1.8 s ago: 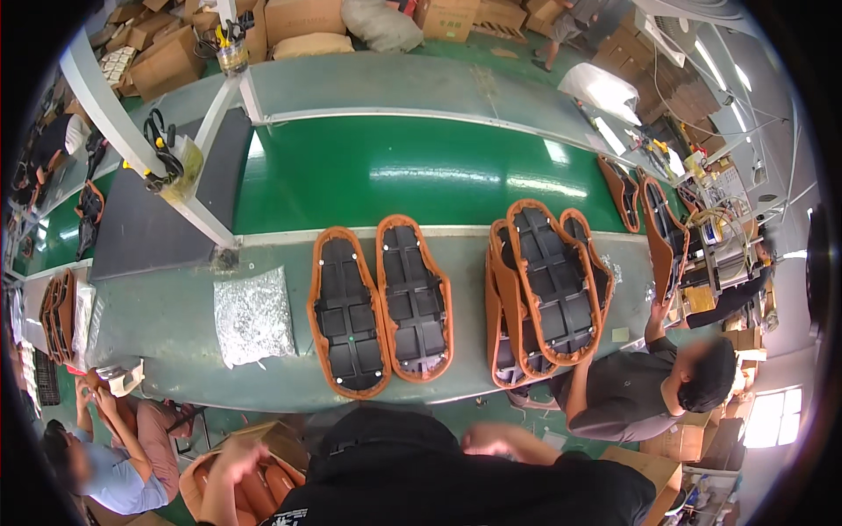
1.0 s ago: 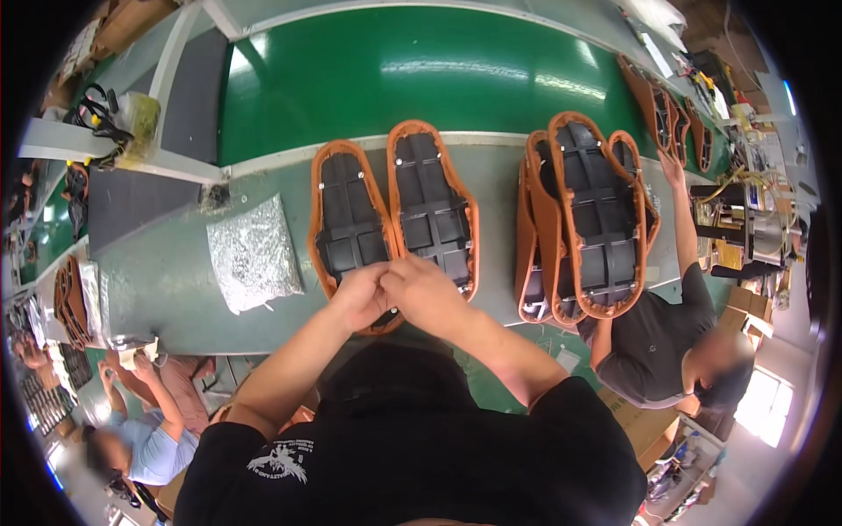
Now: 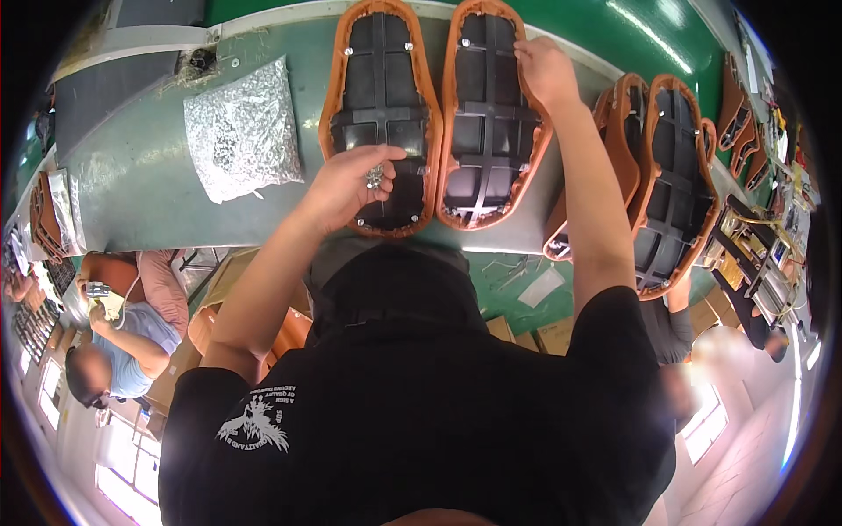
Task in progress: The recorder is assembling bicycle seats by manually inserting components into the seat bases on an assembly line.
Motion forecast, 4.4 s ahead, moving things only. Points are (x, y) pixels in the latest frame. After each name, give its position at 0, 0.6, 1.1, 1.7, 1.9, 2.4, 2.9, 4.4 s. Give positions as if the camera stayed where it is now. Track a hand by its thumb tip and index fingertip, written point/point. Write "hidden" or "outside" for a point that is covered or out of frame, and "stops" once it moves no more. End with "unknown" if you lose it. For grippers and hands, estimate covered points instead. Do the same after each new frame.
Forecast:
handful of small metal screws: (375, 178) (383, 201) (391, 211) (413, 231) (422, 233) (395, 252) (395, 248) (406, 251)
left hand: (380, 150)/(399, 156) (393, 174)/(407, 176) (397, 188)/(414, 189) (418, 197)/(436, 204) (426, 212)/(440, 215) (411, 236)/(416, 236) (409, 235)/(418, 232) (422, 235)/(423, 243)
right hand: (518, 50)/(516, 47) (515, 50)/(522, 53) (526, 61)/(528, 60) (432, 243)/(427, 229) (441, 248)/(443, 240) (498, 224)/(498, 215) (502, 211)/(501, 206) (482, 236)/(481, 223)

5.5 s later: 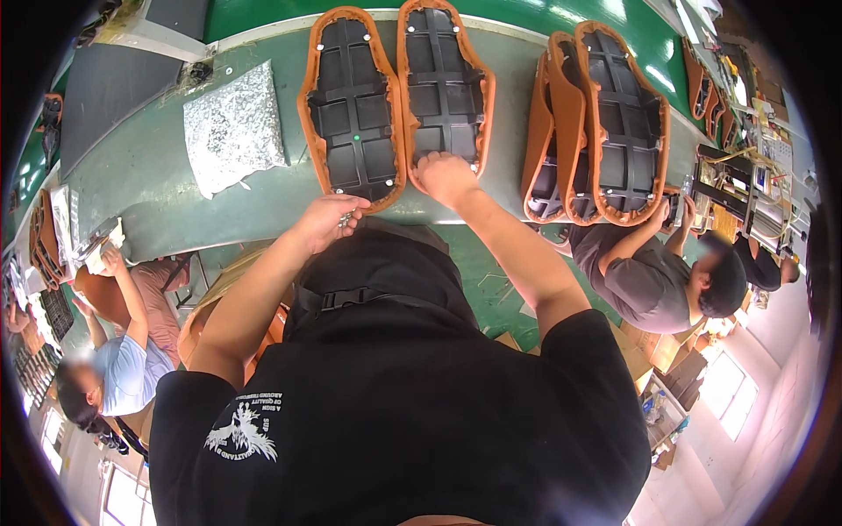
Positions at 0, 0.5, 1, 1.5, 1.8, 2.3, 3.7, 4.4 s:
brown seat with black base: (353, 110) (353, 110) (353, 110) outside outside outside stops
brown seat with black base: (445, 92) (445, 92) (445, 92) outside outside outside stops
cardboard box of brown seats: (230, 309) (230, 309) (230, 309) (230, 309) (230, 309) hidden (344, 374) (367, 354)
handful of small metal screws: (346, 220) (342, 212) (309, 207) (293, 204) (283, 199) (304, 195) hidden hidden
left hand: (357, 202)/(366, 206) (350, 195)/(360, 199) (313, 187)/(325, 188) (295, 184)/(307, 185) (287, 177)/(300, 177) (318, 178)/(327, 181) (413, 346)/(426, 338) (441, 296)/(438, 293)
right hand: (420, 173)/(427, 171) (441, 188)/(442, 181) (391, 116)/(420, 101) outside outside (457, 265)/(454, 261) (279, 255)/(280, 235) (269, 256)/(271, 253)

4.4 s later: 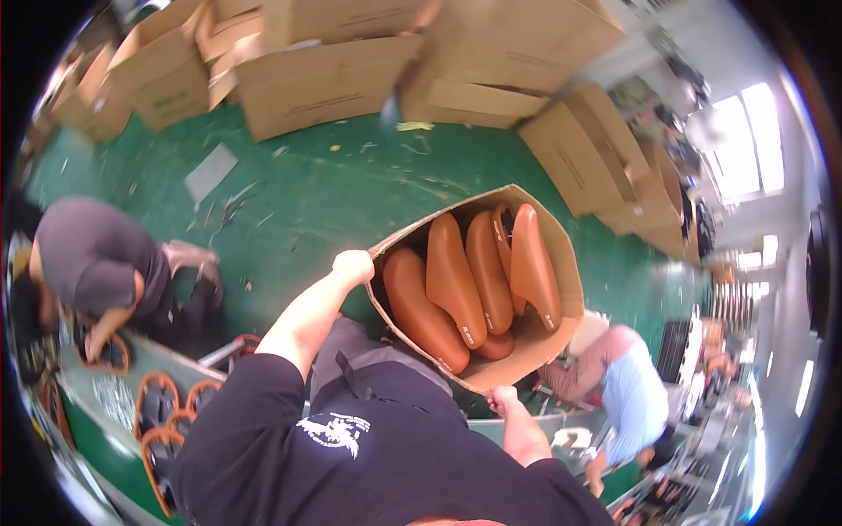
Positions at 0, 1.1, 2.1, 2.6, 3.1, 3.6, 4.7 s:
cardboard box of brown seats: (476, 287) (325, 274) (266, 291) stops
left hand: (351, 277)/(350, 276) (434, 387)/(447, 386) (497, 491)/(505, 476) (495, 469)/(509, 454) (473, 449)/(487, 434) (494, 429)/(506, 419) (460, 475)/(471, 461)
right hand: (489, 384)/(486, 387) (416, 147)/(423, 149) (337, 309)/(336, 307) (322, 285)/(308, 270) (271, 286)/(248, 277) (267, 337)/(242, 323) outside

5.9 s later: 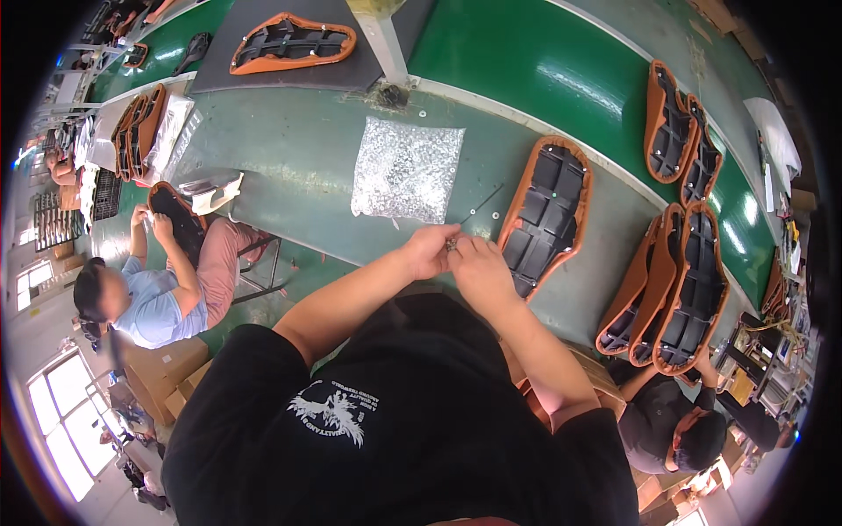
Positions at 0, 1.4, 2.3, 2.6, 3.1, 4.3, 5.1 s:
handful of small metal screws: (450, 245) (461, 263) hidden hidden hidden hidden hidden
left hand: (456, 227)/(465, 235) (472, 248)/(476, 255) (479, 233)/(484, 233) (475, 239)/(480, 240) (481, 240)/(485, 240) (515, 222)/(511, 231) (499, 246)/(502, 250)
right hand: (457, 265)/(457, 259) (559, 169)/(559, 163) (561, 161)/(555, 157) (557, 156)/(552, 154) (550, 149)/(557, 154) (525, 228)/(520, 215) (586, 185)/(582, 180)

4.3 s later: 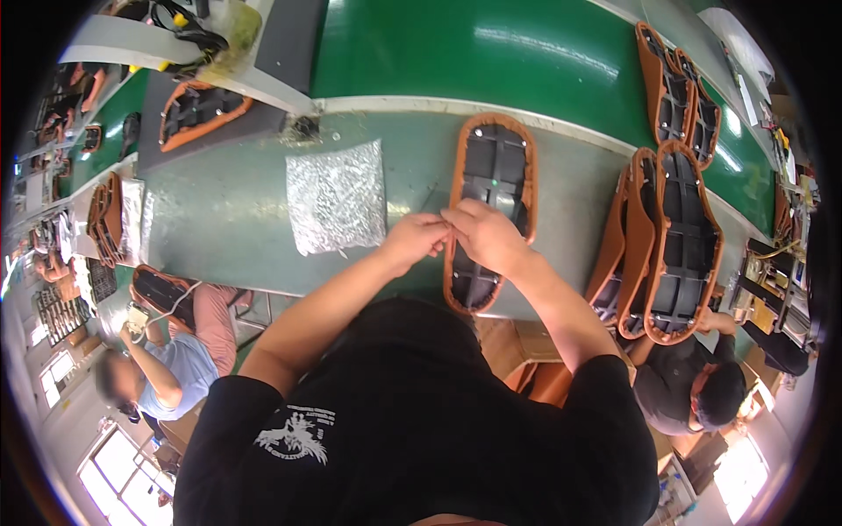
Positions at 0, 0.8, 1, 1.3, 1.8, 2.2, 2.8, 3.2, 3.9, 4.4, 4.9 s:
left hand: (448, 227)/(447, 236) (440, 253)/(446, 256) (441, 250)/(447, 251) (441, 252)/(447, 252) (441, 249)/(436, 256) (447, 244)/(442, 250) (429, 278)/(438, 274) (431, 285)/(436, 287) stops
right hand: (456, 232)/(447, 221) (531, 154)/(525, 150) (534, 149)/(529, 145) (527, 138)/(531, 143) (525, 142)/(532, 144) (481, 222)/(471, 206) (490, 268)/(491, 261) (497, 281)/(496, 274) (496, 287)/(496, 282) (495, 285)/(498, 282) (502, 292)/(503, 288)

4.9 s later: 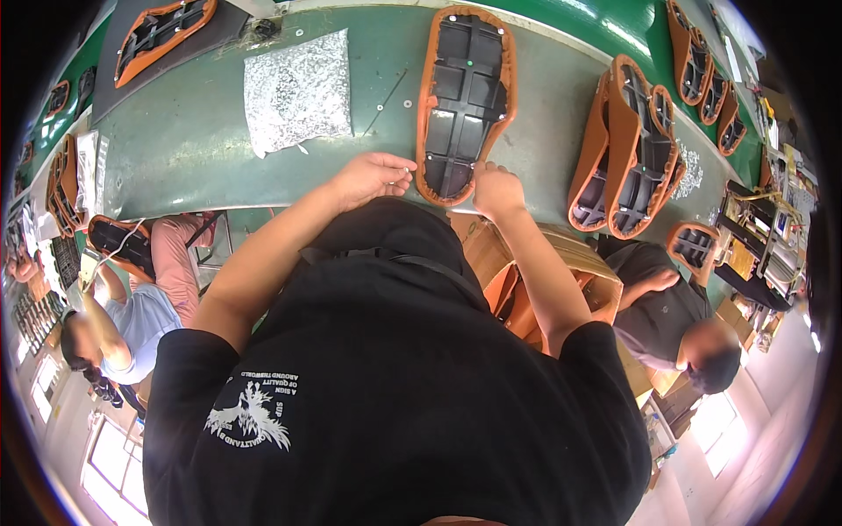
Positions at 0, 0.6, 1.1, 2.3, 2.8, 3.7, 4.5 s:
brown seat with black base: (466, 105) (466, 105) (466, 105) (466, 105) (467, 103) outside outside
handful of small metal screws: (389, 185) (380, 189) (373, 192) (375, 192) (371, 188) (339, 174) hidden
left hand: (404, 171)/(413, 172) (407, 179)/(407, 183) (387, 177)/(393, 183) (389, 178)/(393, 183) (383, 173)/(388, 178) (353, 154)/(358, 165) (164, 45)/(177, 55)
right hand: (481, 185)/(481, 182) (414, 184)/(410, 178) (432, 169)/(431, 165) (421, 161)/(434, 161) (477, 159)/(476, 152) outside (457, 196)/(461, 187)

